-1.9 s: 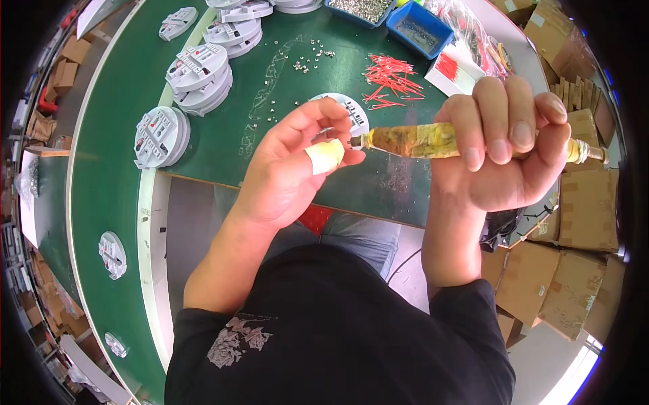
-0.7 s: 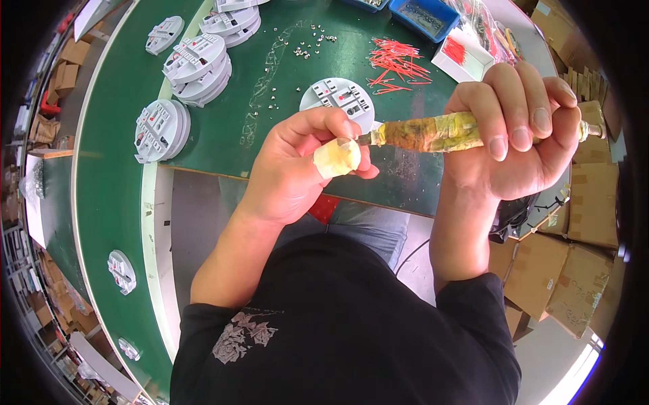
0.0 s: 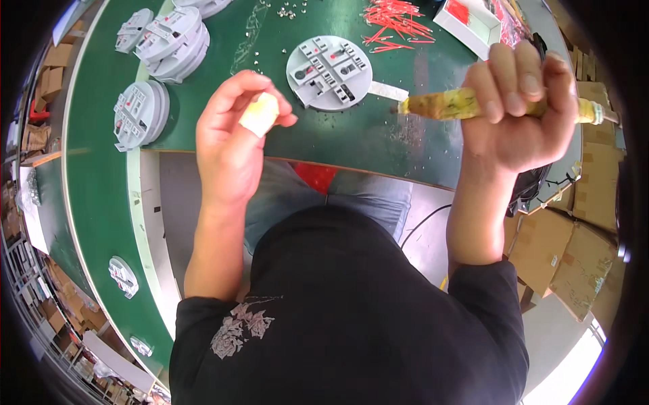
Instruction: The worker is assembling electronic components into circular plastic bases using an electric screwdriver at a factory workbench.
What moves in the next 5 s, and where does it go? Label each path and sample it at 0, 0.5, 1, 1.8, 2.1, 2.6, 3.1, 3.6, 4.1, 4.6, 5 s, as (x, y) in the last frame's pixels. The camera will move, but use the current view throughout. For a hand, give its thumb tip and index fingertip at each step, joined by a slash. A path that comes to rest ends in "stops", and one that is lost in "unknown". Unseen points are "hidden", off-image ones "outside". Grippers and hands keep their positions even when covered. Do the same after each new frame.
yellow tape-wrapped driver tool: (501, 104) (441, 80) (442, 68) outside outside (376, 1) (415, 7) outside (373, 12) (339, 27) (338, 50)
round grey plastic base: (329, 73) (329, 73) (329, 73) (329, 73) (329, 73) (329, 73) (313, 79) (326, 83) (282, 64) (278, 77) (275, 76)
round grey plastic base: (124, 276) (124, 276) (124, 276) (110, 109) (110, 103) stops
left hand: (269, 111)/(272, 85) (234, 123)/(233, 102) (120, 199)/(108, 197) (125, 109)/(107, 88) (195, 91)/(182, 70) (269, 75)/(246, 39) (323, 105)/(309, 34) (328, 101)/(307, 38) (257, 72)/(234, 3) (217, 67)/(231, 14) (211, 74)/(232, 18)
right hand: (570, 88)/(560, 67) (499, 43)/(471, 20) (520, 40)/(489, 36) outside outside outside outside (277, 10)/(278, 17) outside/(329, 8) (270, 42)/(272, 33) (275, 67)/(264, 52)

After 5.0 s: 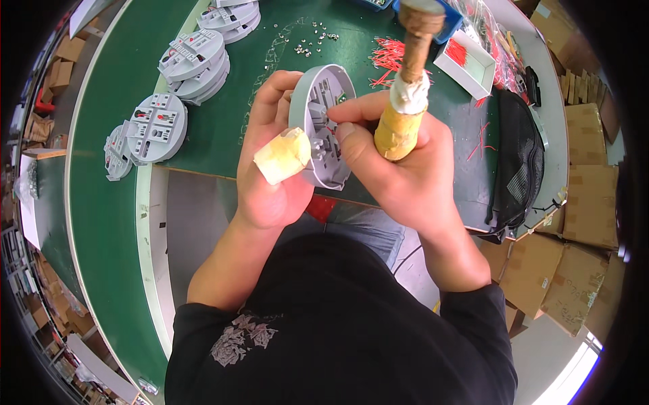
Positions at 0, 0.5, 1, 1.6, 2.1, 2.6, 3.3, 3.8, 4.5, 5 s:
yellow tape-wrapped driver tool: (400, 127) (409, 104) (383, 146) (389, 119) (377, 123) (353, 121) (321, 184) (404, 80) (452, 72) (415, 100)
round grey plastic base: (323, 127) (321, 126) (311, 124) (326, 138) (322, 148) (300, 149) (254, 147) (106, 275) (105, 295) (105, 295)
round grey plastic base: (118, 151) (118, 151) (118, 151) (118, 151) (118, 151) (118, 151) (118, 151) (118, 151) (76, 236) (325, 119)
left hand: (293, 137)/(300, 71) (313, 145)/(308, 70) (303, 147)/(299, 75) (348, 192)/(318, 90) (299, 153)/(308, 91) (270, 150)/(277, 104) (193, 161)/(195, 131) (98, 272)/(91, 266) (77, 259)/(85, 208) (310, 130)/(298, 75)
right hand: (343, 133)/(334, 117) (343, 113)/(346, 102) (323, 138)/(321, 118) (343, 131)/(345, 130) (334, 140)/(341, 136) (314, 149)/(317, 139) (315, 162)/(308, 136) (395, 91)/(398, 79) (427, 82)/(427, 75) (367, 111)/(368, 102)

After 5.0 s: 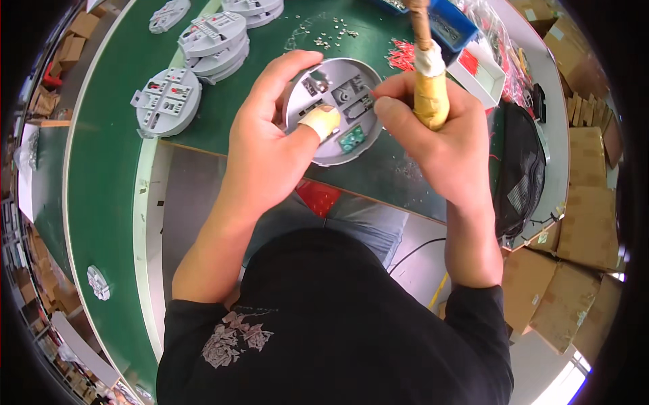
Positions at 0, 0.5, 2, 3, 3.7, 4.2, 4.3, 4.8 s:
yellow tape-wrapped driver tool: (431, 99) (410, 93) (429, 16) (476, 77) (413, 62) (442, 85) (420, 84) (423, 106)
round grey plastic base: (334, 111) (342, 109) (355, 106) (362, 107) (367, 120) (331, 109) (334, 114) (331, 117)
short red wire: (367, 97) (361, 104) hidden hidden hidden (355, 80) (353, 98) (348, 119)
left hand: (323, 119)/(315, 65) (337, 114)/(351, 65) (361, 142)/(374, 129) (377, 121)/(368, 67) (376, 145)/(374, 85) (324, 129)/(332, 53) (312, 133)/(335, 58) (319, 144)/(301, 55)
right hand: (384, 105)/(384, 97) (381, 107)/(382, 102) outside (529, 60)/(489, 27) (364, 46)/(353, 46) (406, 69)/(402, 62) (372, 86)/(373, 77) (356, 112)/(358, 99)

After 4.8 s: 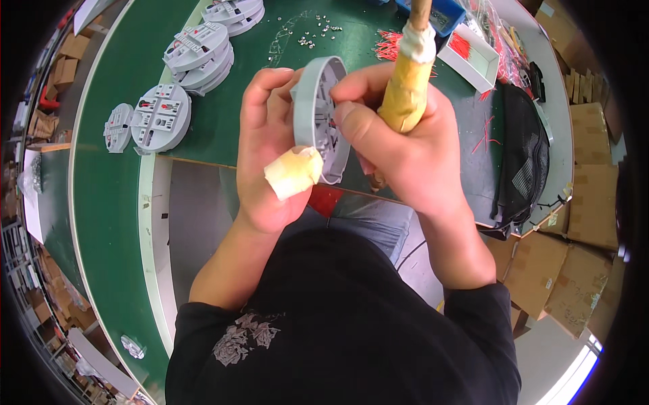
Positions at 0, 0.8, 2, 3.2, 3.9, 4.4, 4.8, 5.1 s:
yellow tape-wrapped driver tool: (406, 96) (391, 98) (391, 109) (434, 79) (416, 70) (423, 72) (427, 71) (431, 77)
round grey plastic base: (321, 119) (312, 122) (318, 111) (92, 192) (95, 265) (58, 273) (68, 256) (72, 246)
short red wire: (333, 119) hidden hidden hidden hidden hidden (78, 243) (82, 236)
left hand: (304, 148)/(280, 62) (308, 159)/(292, 74) (316, 169)/(290, 76) (90, 207)/(83, 196) (99, 260)/(94, 253) (75, 266)/(66, 252) (77, 262)/(53, 244) (85, 253)/(55, 240)
right hand: (339, 111)/(340, 98) (330, 117)/(337, 102) (333, 123)/(334, 122) (413, 91)/(419, 86) (409, 79)/(419, 76) (417, 77)/(424, 76) (418, 79)/(419, 69) (422, 79)/(424, 77)

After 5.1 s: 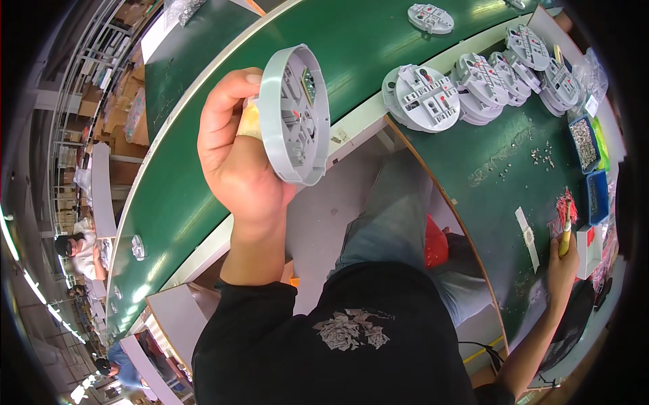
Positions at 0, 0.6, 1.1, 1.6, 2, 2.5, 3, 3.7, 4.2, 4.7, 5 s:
yellow tape-wrapped driver tool: (565, 240) (511, 242) (538, 243) (567, 226) (572, 231) (578, 258) (564, 254) (564, 251) (568, 249) (611, 249) (603, 182)
round grey plastic base: (292, 114) (512, 197) (215, 93) (208, 105) stops
round grey plastic base: (278, 109) (278, 109) (278, 109) (225, 143) (360, 92) (508, 193) (529, 219) (535, 211) (535, 215) (554, 189) (538, 208)
short red wire: (296, 114) (487, 185) hidden hidden hidden hidden hidden hidden hidden hidden hidden
left hand: (265, 128)/(257, 77) (455, 171)/(490, 131) (217, 93)/(214, 79) (225, 152)/(210, 126) (303, 90)/(312, 64) (512, 191)/(520, 149) (538, 225)/(559, 194) (544, 217)/(565, 195) (547, 220)/(562, 194) (547, 204)/(560, 185) (525, 245)/(540, 241)
right hand: (560, 237)/(561, 236) (516, 252)/(518, 230) (533, 244)/(536, 232) (548, 217)/(546, 207) (558, 236)/(560, 235) (565, 246)/(562, 241) (553, 244)/(557, 236) (556, 245)/(561, 233) (554, 245)/(560, 228) (606, 216)/(608, 208) (614, 167)/(609, 161)

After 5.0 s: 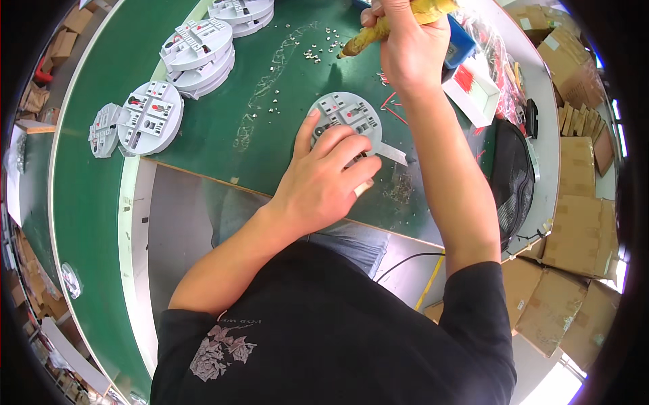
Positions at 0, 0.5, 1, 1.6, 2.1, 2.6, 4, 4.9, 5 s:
yellow tape-wrapped driver tool: (406, 18) (461, 73) (488, 100) (492, 94) (481, 88) (443, 83) (476, 179) (391, 177) (381, 181)
round grey plastic base: (344, 127) (366, 113) (366, 113) (366, 113) (366, 113) (327, 117) (288, 190) (298, 182) (289, 184)
short red wire: hidden hidden hidden hidden hidden hidden (293, 158) (310, 193) (301, 196)
left hand: (359, 177)/(371, 160) (358, 106)/(364, 66) (373, 113)/(376, 72) (386, 98)/(379, 66) (376, 98)/(368, 76) (333, 147)/(335, 77) (242, 214)/(259, 115) (269, 222)/(275, 116) (257, 219)/(271, 121)
right hand: outside (518, 46)/(504, 33) (558, 101)/(546, 77) (556, 93)/(548, 78) (547, 85)/(540, 71) (491, 58)/(464, 34) (431, 136)/(415, 127) (322, 191)/(311, 175) (314, 194)/(302, 180)

